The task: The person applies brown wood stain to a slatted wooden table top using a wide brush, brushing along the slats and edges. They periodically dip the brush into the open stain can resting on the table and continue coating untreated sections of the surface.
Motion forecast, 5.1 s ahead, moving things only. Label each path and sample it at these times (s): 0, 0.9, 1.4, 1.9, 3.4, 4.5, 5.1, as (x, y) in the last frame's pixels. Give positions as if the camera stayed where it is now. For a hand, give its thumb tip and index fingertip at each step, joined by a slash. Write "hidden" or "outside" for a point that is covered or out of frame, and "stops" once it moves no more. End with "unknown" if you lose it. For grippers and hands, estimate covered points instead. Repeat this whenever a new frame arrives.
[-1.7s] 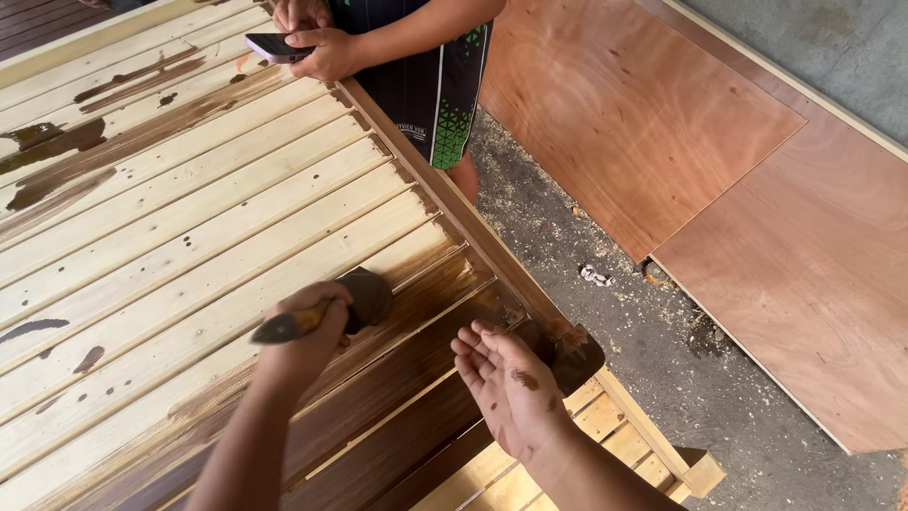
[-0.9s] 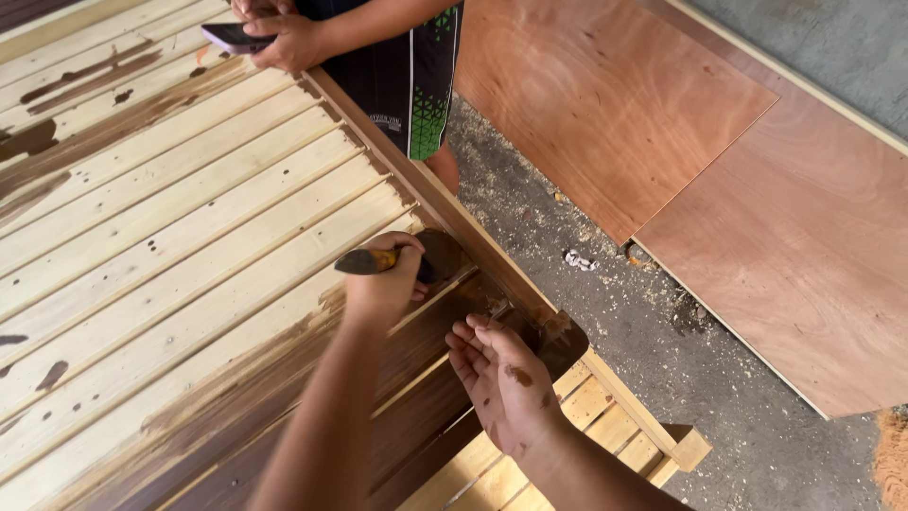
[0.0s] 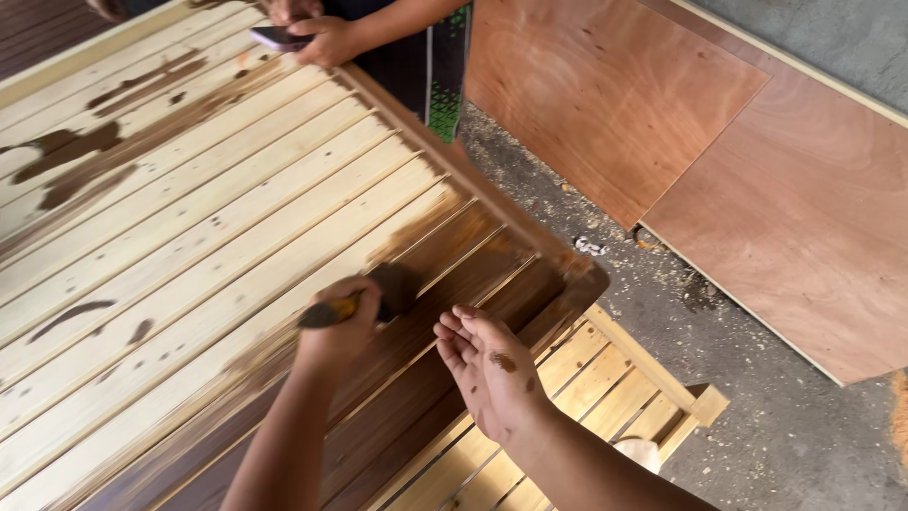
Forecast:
wide paint brush with yellow and black handle: (359, 301) (408, 283) (342, 334) (232, 395) (247, 336) (56, 475) (407, 258)
left hand: (375, 293)/(379, 294) (427, 278)/(426, 269) (359, 331)/(359, 319) (246, 381)/(255, 372) (268, 333)/(260, 306) (97, 452)/(95, 430) (421, 245)/(425, 236)
right hand: (470, 318)/(457, 313) (468, 333)/(457, 332) (442, 336)/(430, 335) (382, 361)/(371, 358) (429, 345)/(415, 344) (398, 363)/(387, 362) (502, 316)/(489, 317)

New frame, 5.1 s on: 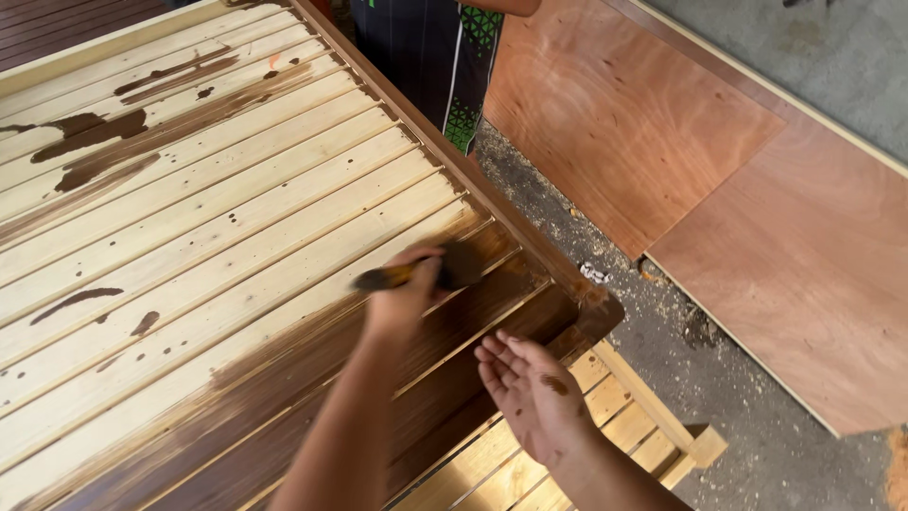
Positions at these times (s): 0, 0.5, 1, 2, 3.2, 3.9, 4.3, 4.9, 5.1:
wide paint brush with yellow and black handle: (420, 271) (399, 298) outside (37, 492) outside outside (138, 479) (363, 326) (293, 366)
left hand: (435, 260)/(440, 251) (420, 293)/(417, 287) outside/(85, 467) outside/(42, 485) outside/(88, 498) outside outside/(143, 467) (322, 356)/(370, 315) (245, 397)/(302, 355)
right hand: (513, 339)/(499, 338) (482, 334)/(470, 333) (298, 459)/(289, 451) (278, 464)/(270, 456) (281, 464)/(274, 459) (248, 486)/(241, 480) (291, 492)/(281, 483) (387, 452)/(373, 447) (350, 463)/(339, 458)

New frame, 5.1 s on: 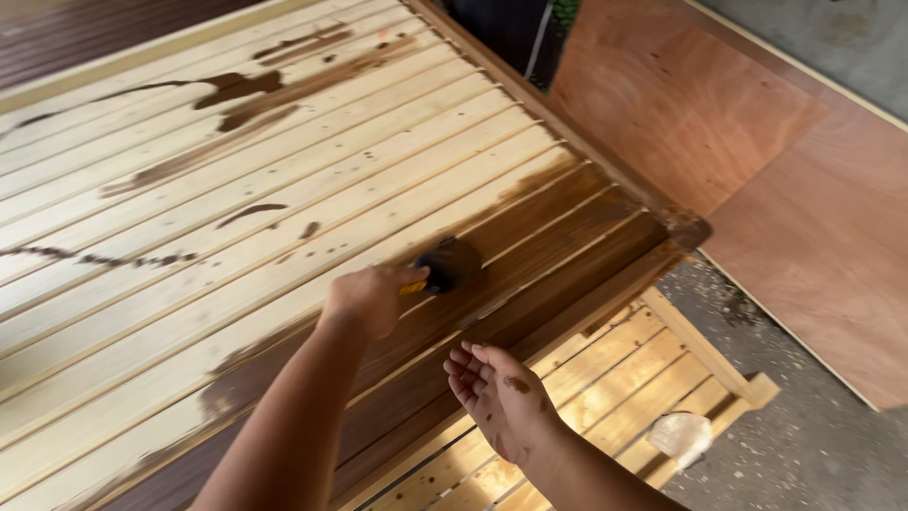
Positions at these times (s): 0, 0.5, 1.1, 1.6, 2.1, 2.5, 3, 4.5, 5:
wide paint brush with yellow and black handle: (418, 278) (150, 439) outside outside outside outside outside outside outside
left hand: (381, 300)/(424, 271) (116, 471)/(163, 427) outside outside outside outside outside outside outside
right hand: (478, 348)/(463, 349) (285, 421)/(276, 420) (180, 430)/(176, 428) (108, 386)/(103, 386) (1, 390)/outside (17, 383)/(17, 393) (13, 397)/(14, 405) (78, 428)/(75, 434) (196, 396)/(205, 385)

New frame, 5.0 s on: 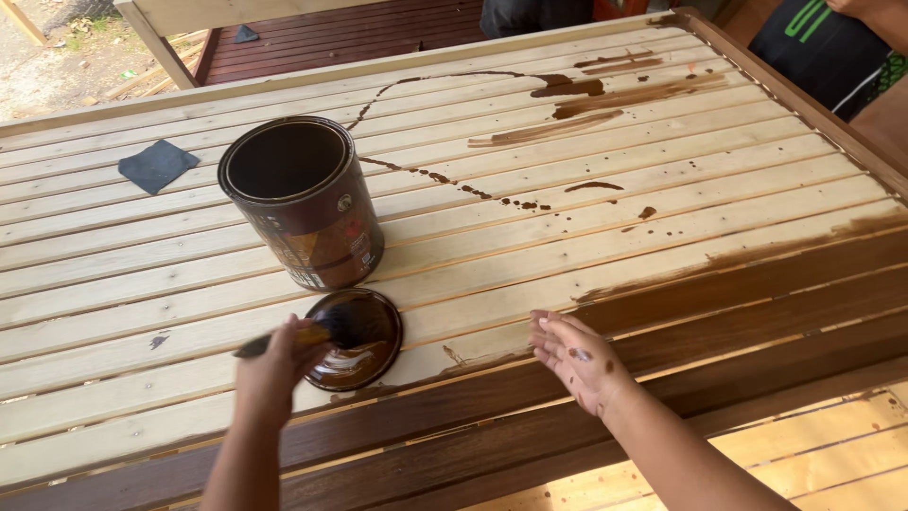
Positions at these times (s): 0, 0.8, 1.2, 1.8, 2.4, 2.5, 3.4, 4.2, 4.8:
wide paint brush with yellow and black handle: (315, 332) (309, 337) (327, 362) (350, 336) (322, 283) (312, 298) (423, 339) (488, 328) (109, 408)
round stain can lid: (350, 339) (350, 338) (348, 341) (354, 305) (380, 276) stops
open can of brown wood stain: (304, 206) (304, 206) (304, 206) (290, 181) (299, 179) stops
left hand: (301, 323)/(312, 328) (311, 351)/(310, 343) (335, 381)/(334, 375) (353, 375)/(362, 347) (325, 283)/(320, 273) (299, 299)/(299, 294) (438, 330)/(425, 333) (500, 311)/(483, 311) (140, 393)/(134, 390)
right hand: (541, 319)/(528, 315) (456, 290)/(461, 251) (411, 302)/(410, 265) (347, 225)/(345, 205) (543, 266)/(548, 242) (565, 275)/(568, 249) (699, 402)/(708, 364) (677, 428)/(692, 386) (519, 439)/(567, 392)

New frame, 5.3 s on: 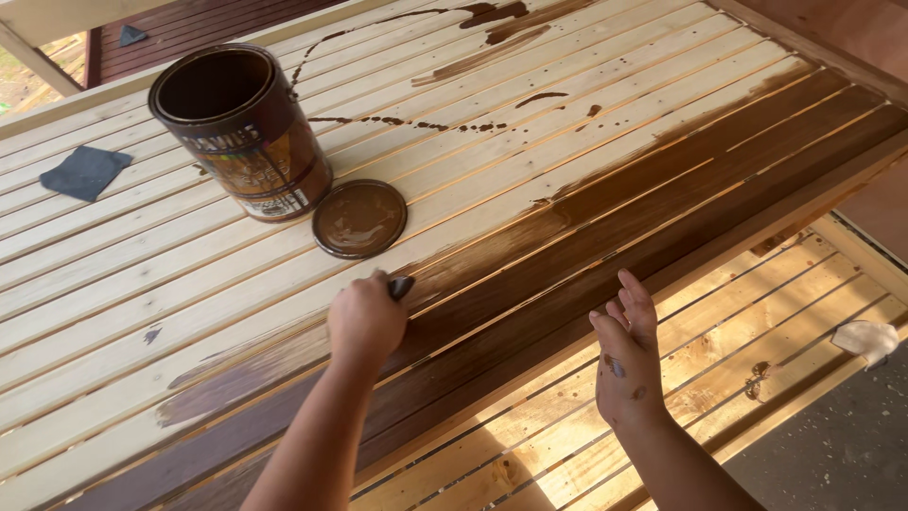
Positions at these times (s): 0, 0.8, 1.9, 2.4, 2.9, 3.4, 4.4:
wide paint brush with yellow and black handle: (397, 290) (338, 303) (464, 246) (338, 318) (527, 230) (413, 278) (347, 316)
left hand: (396, 296)/(384, 294) (340, 285)/(336, 296) (470, 231)/(462, 240) (355, 301)/(350, 311) (533, 217)/(536, 217) (430, 256)/(438, 256) (357, 295)/(368, 297)
right hand: (597, 316)/(624, 273) (632, 308)/(653, 273) (609, 301)/(621, 270) (601, 300)/(613, 268) (635, 303)/(642, 269) (640, 303)/(648, 269) (541, 304)/(544, 271)

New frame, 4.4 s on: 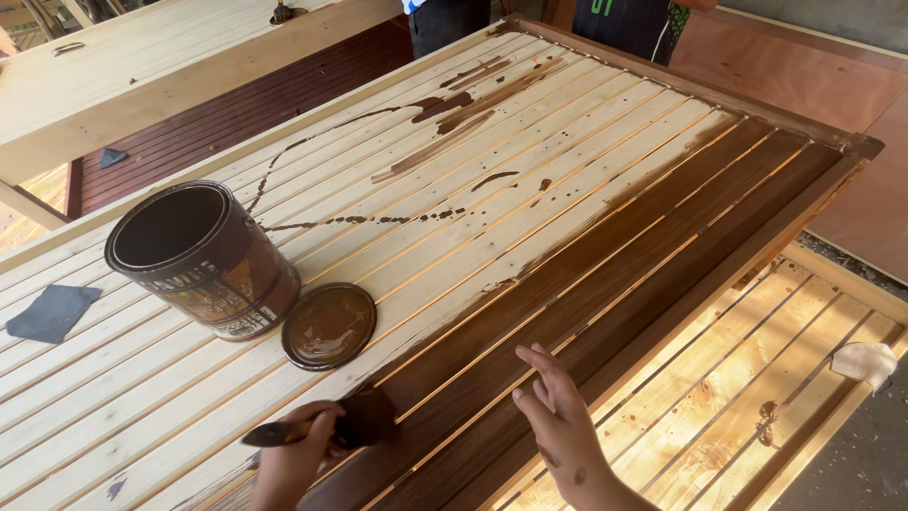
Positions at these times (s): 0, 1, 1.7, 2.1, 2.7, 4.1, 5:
wide paint brush with yellow and black handle: (326, 427) (504, 276) outside outside outside (357, 464) (279, 449)
left hand: (334, 403)/(347, 402) (511, 256)/(512, 254) outside (274, 500)/(269, 497) outside/(284, 508) (363, 457)/(359, 441) (251, 432)/(267, 428)
right hand: (519, 391)/(519, 352) (605, 347)/(598, 319) (392, 375)/(386, 355) (395, 332)/(403, 285) (370, 370)/(406, 288) (371, 369)/(405, 288) (379, 367)/(412, 285)

